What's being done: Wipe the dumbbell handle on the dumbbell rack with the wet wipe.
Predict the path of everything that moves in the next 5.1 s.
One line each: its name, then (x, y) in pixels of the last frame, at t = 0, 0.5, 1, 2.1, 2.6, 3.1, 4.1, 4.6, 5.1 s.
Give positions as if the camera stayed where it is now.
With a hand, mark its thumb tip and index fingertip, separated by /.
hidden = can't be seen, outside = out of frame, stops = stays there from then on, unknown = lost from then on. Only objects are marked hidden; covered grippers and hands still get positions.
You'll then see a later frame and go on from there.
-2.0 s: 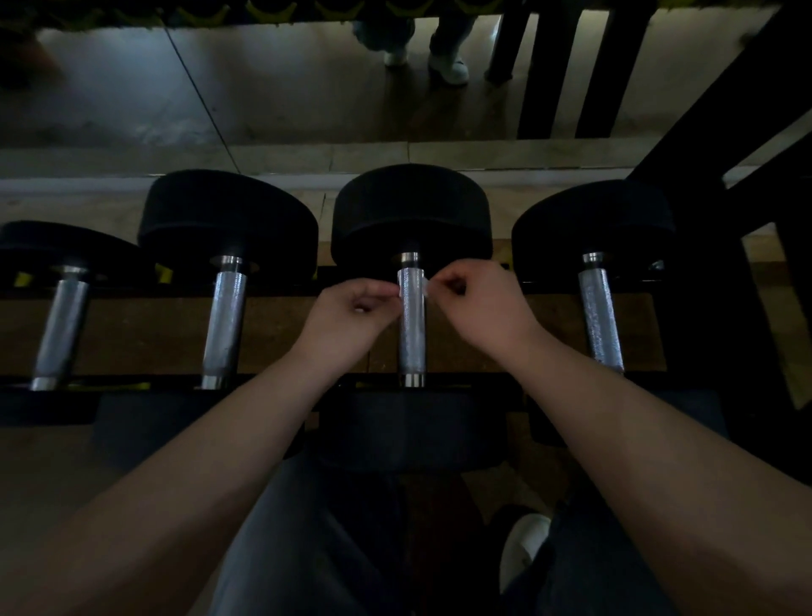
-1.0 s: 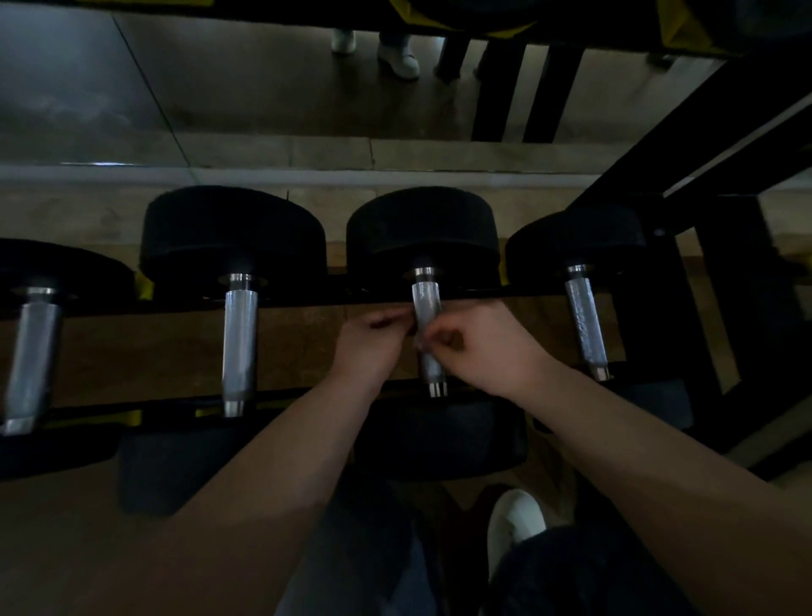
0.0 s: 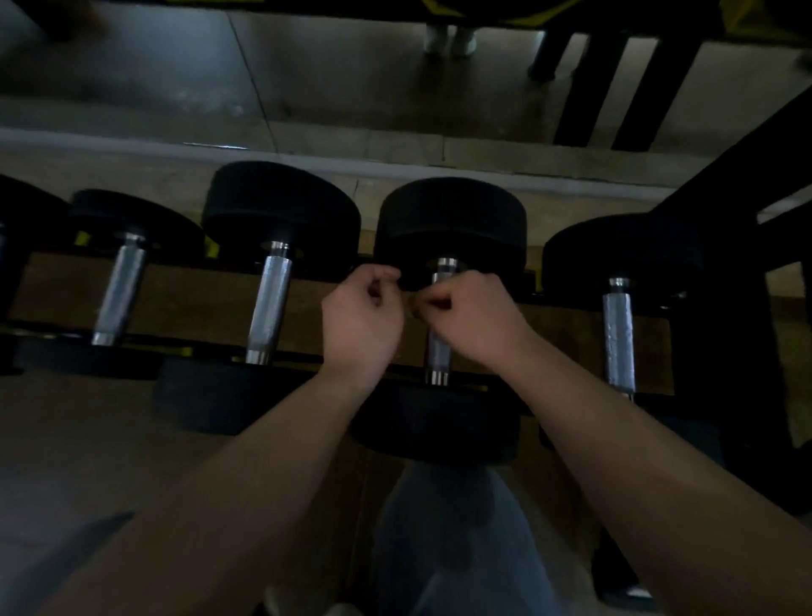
small white wet wipe: (355, 296) (316, 279) (250, 267) (271, 335) hidden hidden (248, 336) (269, 291) (283, 311)
left hand: (386, 278)/(400, 271) (294, 276)/(310, 266) (228, 296)/(247, 297) (258, 312)/(259, 314) (244, 309)/(258, 305) (245, 305)/(255, 306) (247, 309)/(264, 299) (250, 299)/(265, 295) (253, 309)/(267, 303)
right hand: (419, 298)/(408, 306) (321, 271)/(313, 263) (249, 267)/(256, 269) (281, 327)/(279, 326) (297, 303)/(286, 292) (295, 296)/(286, 272) (253, 325)/(252, 325) (274, 292)/(277, 301) (287, 307)/(285, 314)

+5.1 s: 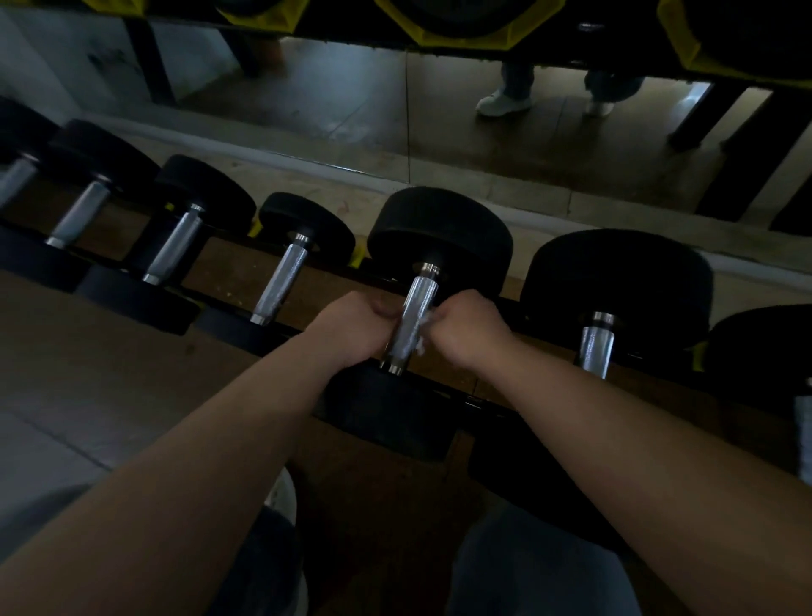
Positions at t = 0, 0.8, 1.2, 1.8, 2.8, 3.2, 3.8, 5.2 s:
small white wet wipe: (424, 330) (375, 337) (365, 341) (386, 282) (398, 309) (429, 288) (393, 341) (277, 256)
left hand: (406, 322)/(417, 320) (375, 296)/(391, 291) (354, 311)/(373, 316) (361, 311)/(384, 306) (384, 299)/(398, 293) (373, 304)/(386, 302) (375, 307)/(390, 311) (267, 258)/(276, 254)
right hand: (429, 327)/(425, 333) (381, 326)/(384, 338) (373, 333)/(379, 349) (390, 276)/(391, 278) (410, 308)/(408, 300) (437, 288)/(435, 293) (393, 347)/(397, 344) (276, 259)/(277, 256)

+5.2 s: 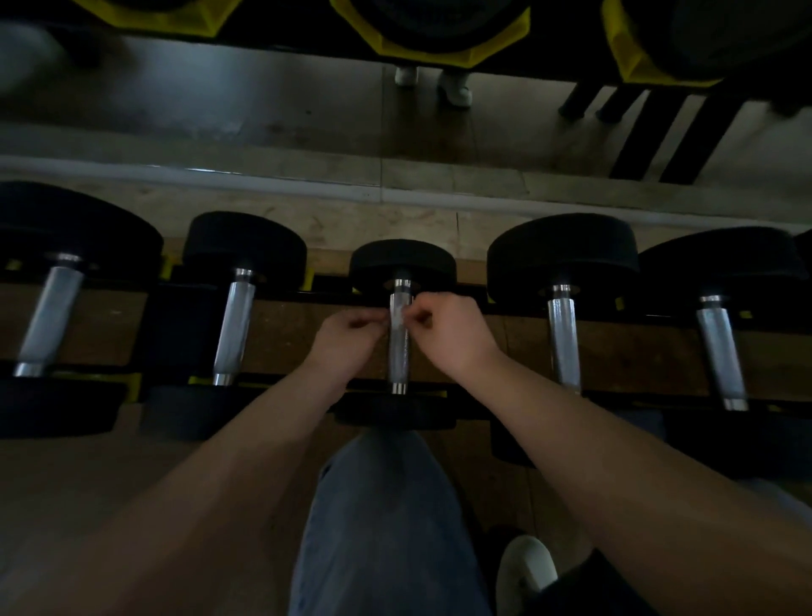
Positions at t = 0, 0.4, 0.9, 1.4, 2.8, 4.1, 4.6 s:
small white wet wipe: (402, 314) (386, 317) (392, 316) (406, 314) hidden (412, 369) (392, 340)
left hand: (389, 317)/(394, 311) (376, 327)/(387, 322) (375, 334)/(390, 323) (379, 325)/(389, 322) stops
right hand: (406, 318)/(399, 313) (399, 305)/(391, 302) (404, 304)/(396, 306) (414, 314)/(405, 305) (418, 355)/(403, 354) (414, 362)/(406, 359) (395, 338)/(389, 337)

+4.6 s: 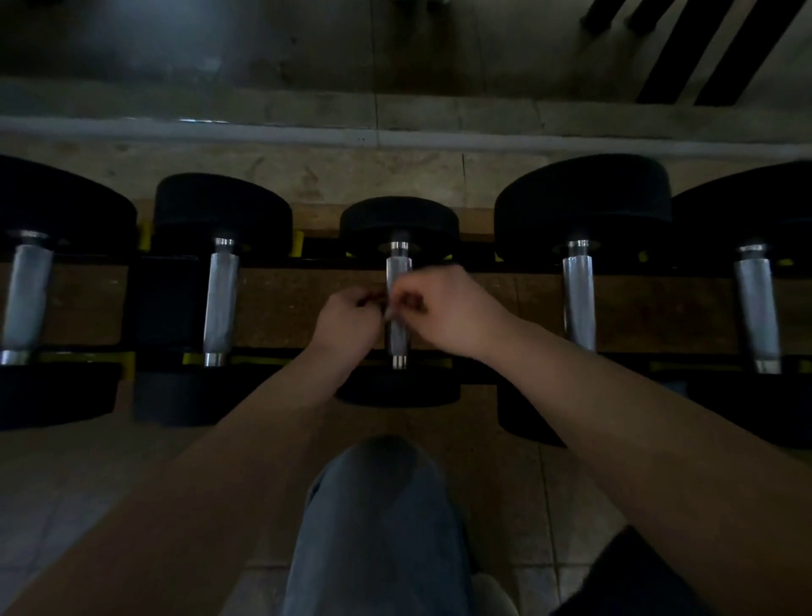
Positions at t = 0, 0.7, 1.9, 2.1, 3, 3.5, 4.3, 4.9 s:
small white wet wipe: (390, 312) hidden hidden hidden (413, 284) (417, 296) hidden hidden
left hand: (379, 297)/(398, 284) (351, 314)/(378, 300) (349, 301)/(367, 295) (357, 305)/(375, 291) (361, 308)/(382, 297) (360, 303)/(379, 292) (376, 304)/(388, 296) (390, 311)/(398, 313)
right hand: (393, 310)/(386, 308) (391, 344)/(384, 353) (398, 307)/(390, 316) (407, 265)/(401, 278) (418, 267)/(419, 277) (418, 290)/(413, 288) (414, 322)/(396, 317) (413, 320)/(402, 311)

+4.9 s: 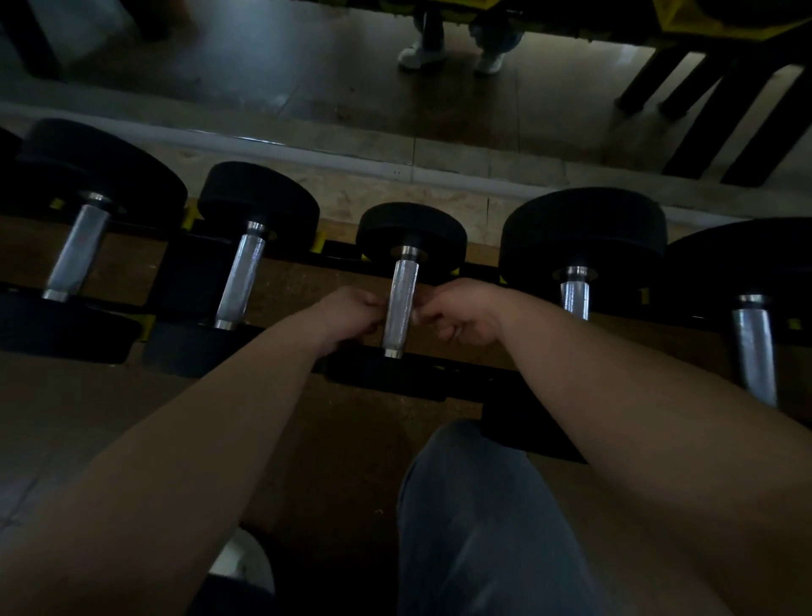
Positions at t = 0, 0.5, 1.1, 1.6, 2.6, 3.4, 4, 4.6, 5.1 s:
small white wet wipe: hidden hidden hidden hidden hidden hidden hidden (253, 260) (228, 280)
left hand: (391, 309)/(399, 313) (376, 328)/(385, 327) (390, 303)/(387, 308) (378, 331)/(383, 333) (385, 307)/(393, 303) (388, 292)/(393, 292) (389, 343)/(392, 344) (232, 246)/(234, 244) (228, 258)/(237, 249)
right hand: (413, 323)/(404, 314) (411, 336)/(400, 332) (413, 303)/(402, 294) (408, 267)/(413, 271) (405, 274)/(409, 273) (396, 316)/(405, 307) (424, 317)/(419, 297) (251, 255)/(256, 250) (229, 281)/(229, 279)

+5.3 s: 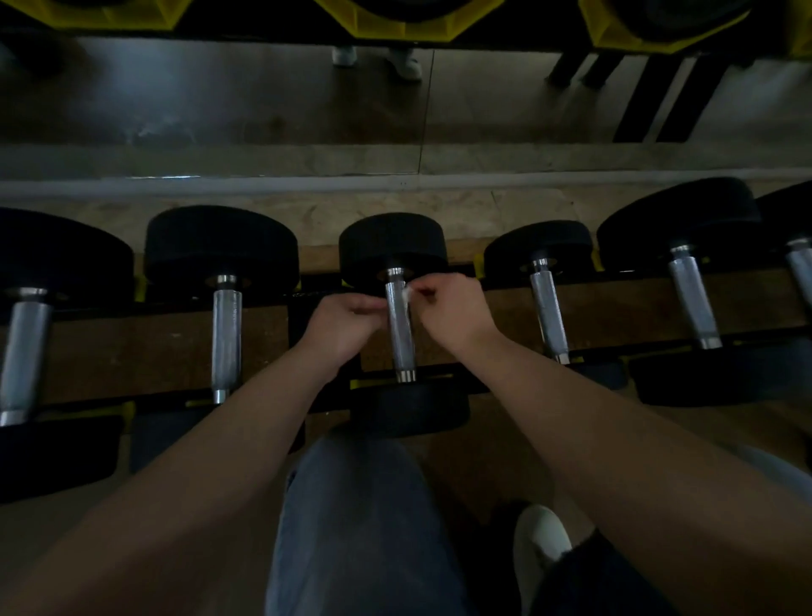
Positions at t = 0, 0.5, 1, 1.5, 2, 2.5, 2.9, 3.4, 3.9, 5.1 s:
small white wet wipe: (409, 292) (410, 300) hidden hidden hidden (393, 304) (391, 294) (387, 348) (399, 317) (387, 316)
left hand: (391, 310)/(395, 298) (391, 312)/(396, 298) (385, 308)/(392, 295) (384, 303)/(390, 295) (390, 297)/(391, 296) (389, 297)/(391, 298) (379, 305)/(385, 301) (375, 311)/(387, 307) (379, 310)/(385, 309) (376, 296)/(387, 298)
right hand: (412, 290)/(404, 287) (407, 306)/(395, 305) (420, 336)/(395, 321) (414, 338)/(397, 328) (409, 302)/(404, 302) (397, 306)/(393, 301) (391, 287)/(384, 282) (389, 342)/(384, 341) (401, 316)/(395, 316) (383, 302)/(379, 309)

